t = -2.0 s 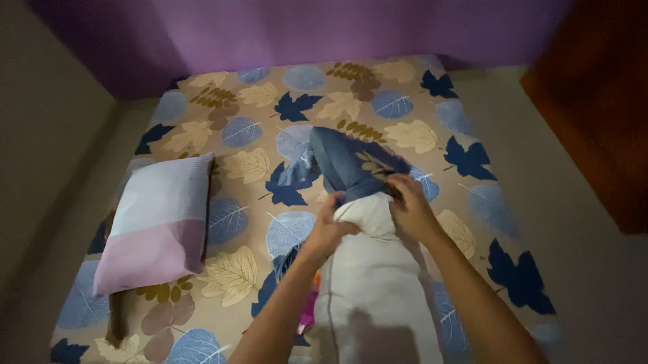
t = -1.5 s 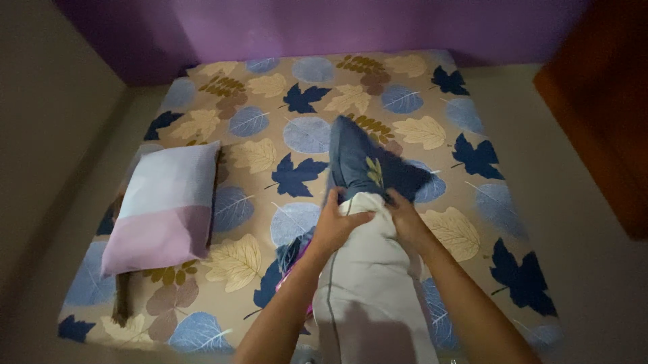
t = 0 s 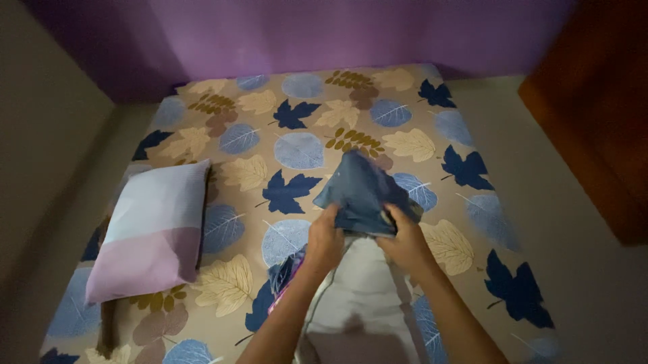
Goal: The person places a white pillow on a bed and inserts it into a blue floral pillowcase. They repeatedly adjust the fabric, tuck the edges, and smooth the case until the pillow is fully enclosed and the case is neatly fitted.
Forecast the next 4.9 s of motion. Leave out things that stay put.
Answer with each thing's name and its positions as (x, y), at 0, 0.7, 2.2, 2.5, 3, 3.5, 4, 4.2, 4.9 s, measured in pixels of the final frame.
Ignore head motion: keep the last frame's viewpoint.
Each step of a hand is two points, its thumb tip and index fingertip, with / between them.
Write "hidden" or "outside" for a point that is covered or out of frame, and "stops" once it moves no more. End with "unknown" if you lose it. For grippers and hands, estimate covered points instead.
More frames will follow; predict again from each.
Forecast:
white pillow: (359, 288) (364, 297) (365, 297) (362, 278) (363, 269) (410, 267) (388, 310) (384, 311) (388, 290)
blue floral pillowcase: (362, 195) (362, 202) (374, 203) (356, 173) (337, 154) (349, 156) (315, 222) (327, 229) (335, 198)
left hand: (338, 228)/(344, 206) (376, 256)/(367, 242) (352, 241)/(348, 232) (333, 191)/(338, 187) (283, 197)/(273, 183) (378, 226)/(355, 180) (412, 247)/(405, 242) (350, 181)/(343, 162) (365, 238)/(356, 201)
right hand: (376, 235)/(381, 207) (390, 211)/(396, 184) (371, 249)/(370, 226) (417, 252)/(422, 240) (430, 178)/(428, 175) (369, 227)/(377, 177) (393, 243)/(393, 211) (380, 246)/(376, 229) (383, 238)/(386, 219)

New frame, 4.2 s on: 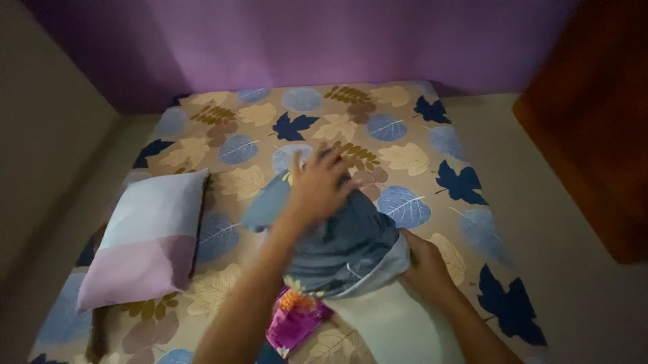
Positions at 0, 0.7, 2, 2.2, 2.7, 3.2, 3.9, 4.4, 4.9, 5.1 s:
white pillow: (390, 318) (394, 298) (413, 311) (451, 319) (447, 343) (432, 342) (428, 331) (434, 333) (425, 330) (427, 332)
blue floral pillowcase: (336, 235) (344, 205) (371, 216) (376, 246) (360, 269) (360, 283) (359, 271) (362, 272) (349, 277) (349, 279)
left hand: (360, 188)/(353, 170) (373, 245)/(365, 209) (377, 264)/(376, 250) (365, 312)/(364, 297) (356, 363)/(339, 334) (352, 358)/(337, 345) (336, 339)/(330, 318) (388, 337)/(381, 325) (334, 328)/(331, 316) (365, 344)/(360, 331)
right hand: (387, 253)/(384, 237) (391, 246)/(394, 227) (411, 255)/(414, 238) (385, 311)/(383, 291) (395, 339)/(395, 312) (389, 356)/(393, 327) (386, 353)/(383, 324) (390, 340)/(403, 298) (374, 332)/(386, 288) (370, 323)/(382, 291)

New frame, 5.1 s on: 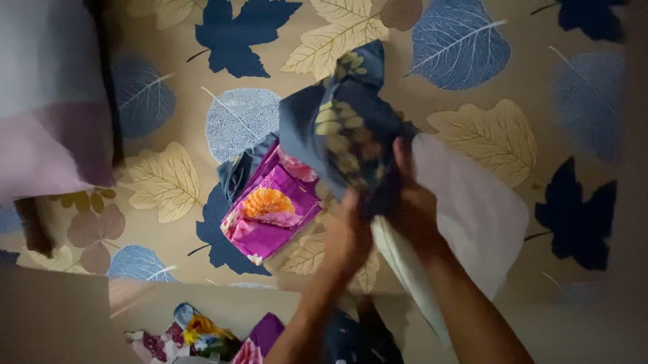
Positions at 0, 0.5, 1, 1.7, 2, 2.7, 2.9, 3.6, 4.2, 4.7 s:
white pillow: (456, 202) (444, 203) (443, 201) (444, 207) (436, 207) (434, 230) (423, 235) (455, 207) (412, 198) (398, 219)
blue floral pillowcase: (349, 131) (345, 121) (341, 121) (339, 141) (334, 146) (331, 159) (332, 166) (275, 134) (292, 201) (284, 225)
left hand: (369, 213)/(364, 198) (339, 189)/(336, 166) (335, 187)/(323, 163) (366, 211)/(353, 185) (367, 228)/(365, 207) (341, 254)/(323, 222) (345, 256)/(324, 232) (407, 168)/(377, 134) (366, 221)/(364, 223) (349, 228)/(335, 227)
right hand: (377, 190)/(397, 146) (384, 192)/(396, 165) (374, 188)/(376, 178) (357, 174)/(382, 128) (365, 187)/(356, 177) (393, 162)/(416, 147) (423, 161)/(430, 152) (370, 235)/(374, 229) (382, 227)/(385, 196) (382, 186)/(388, 150)

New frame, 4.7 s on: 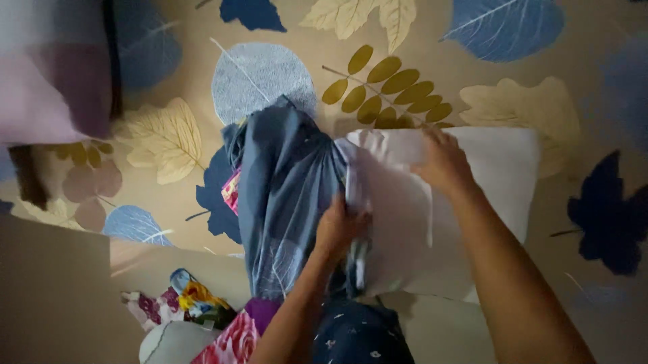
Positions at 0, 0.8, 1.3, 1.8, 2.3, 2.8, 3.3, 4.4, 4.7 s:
white pillow: (420, 207) (493, 243) (520, 234) (499, 243) (509, 261) (456, 186) (459, 189) (407, 254) (393, 275)
blue floral pillowcase: (296, 197) (312, 169) (320, 148) (326, 155) (352, 181) (377, 87) (379, 88) (354, 126) (342, 123)
left hand: (365, 210)/(349, 206) (407, 209)/(406, 210) (367, 164)/(376, 175) (402, 181)/(394, 175) (360, 206)/(358, 200) (369, 211)/(348, 170) (357, 190)/(353, 175) (362, 198)/(352, 155) (374, 180)/(365, 153)
right hand: (408, 168)/(421, 129) (423, 219)/(433, 190) (410, 207)/(434, 178) (413, 211)/(423, 171) (507, 149)/(505, 142) (430, 191)/(446, 158) (373, 226)/(395, 197) (417, 184)/(430, 152) (398, 190)/(429, 145)

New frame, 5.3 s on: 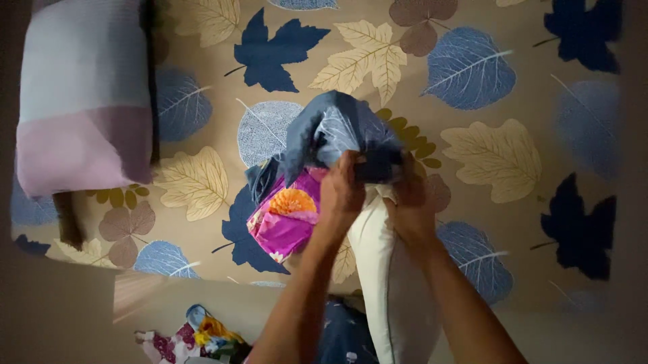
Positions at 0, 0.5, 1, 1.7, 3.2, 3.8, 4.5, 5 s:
white pillow: (385, 253) (388, 258) (372, 287) (351, 291) (337, 292) (324, 281) (330, 299) (331, 302)
blue floral pillowcase: (342, 140) (349, 165) (349, 183) (327, 187) (291, 198) (273, 195) (287, 197) (286, 194)
left hand: (355, 177)/(359, 160) (329, 178)/(322, 172) (346, 194)/(343, 194) (323, 212)/(324, 212) (288, 232)/(286, 235) (264, 252)/(259, 249) (266, 267)/(260, 246) (292, 270)/(288, 262)
right hand: (376, 195)/(399, 159) (386, 200)/(393, 201) (411, 259)/(428, 269) (378, 220)/(369, 209) (341, 224)/(343, 200) (324, 260)/(299, 224) (318, 268)/(308, 249) (321, 268)/(329, 257)

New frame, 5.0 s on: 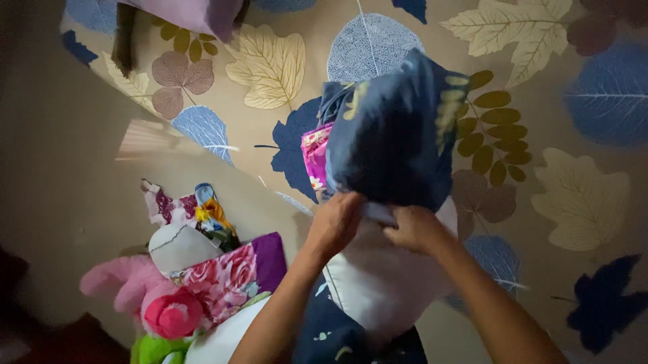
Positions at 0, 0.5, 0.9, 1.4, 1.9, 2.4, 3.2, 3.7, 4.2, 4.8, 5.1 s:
white pillow: (380, 263) (378, 250) (398, 255) (391, 255) (395, 257) (489, 220) outside (626, 222) outside (615, 196) (614, 229)
blue floral pillowcase: (393, 136) (382, 119) (407, 119) (382, 133) (385, 132) outside hidden outside hidden outside outside
left hand: (359, 214)/(360, 205) (369, 198)/(364, 182) (394, 228)/(393, 202) (395, 218)/(381, 212) (373, 188)/(338, 162) (372, 111)/(341, 71) outside outside outside outside outside
right hand: (385, 227)/(393, 220) (385, 198)/(407, 182) (436, 173)/(445, 162) (414, 175)/(412, 144) (398, 220)/(401, 200) outside outside outside outside outside outside

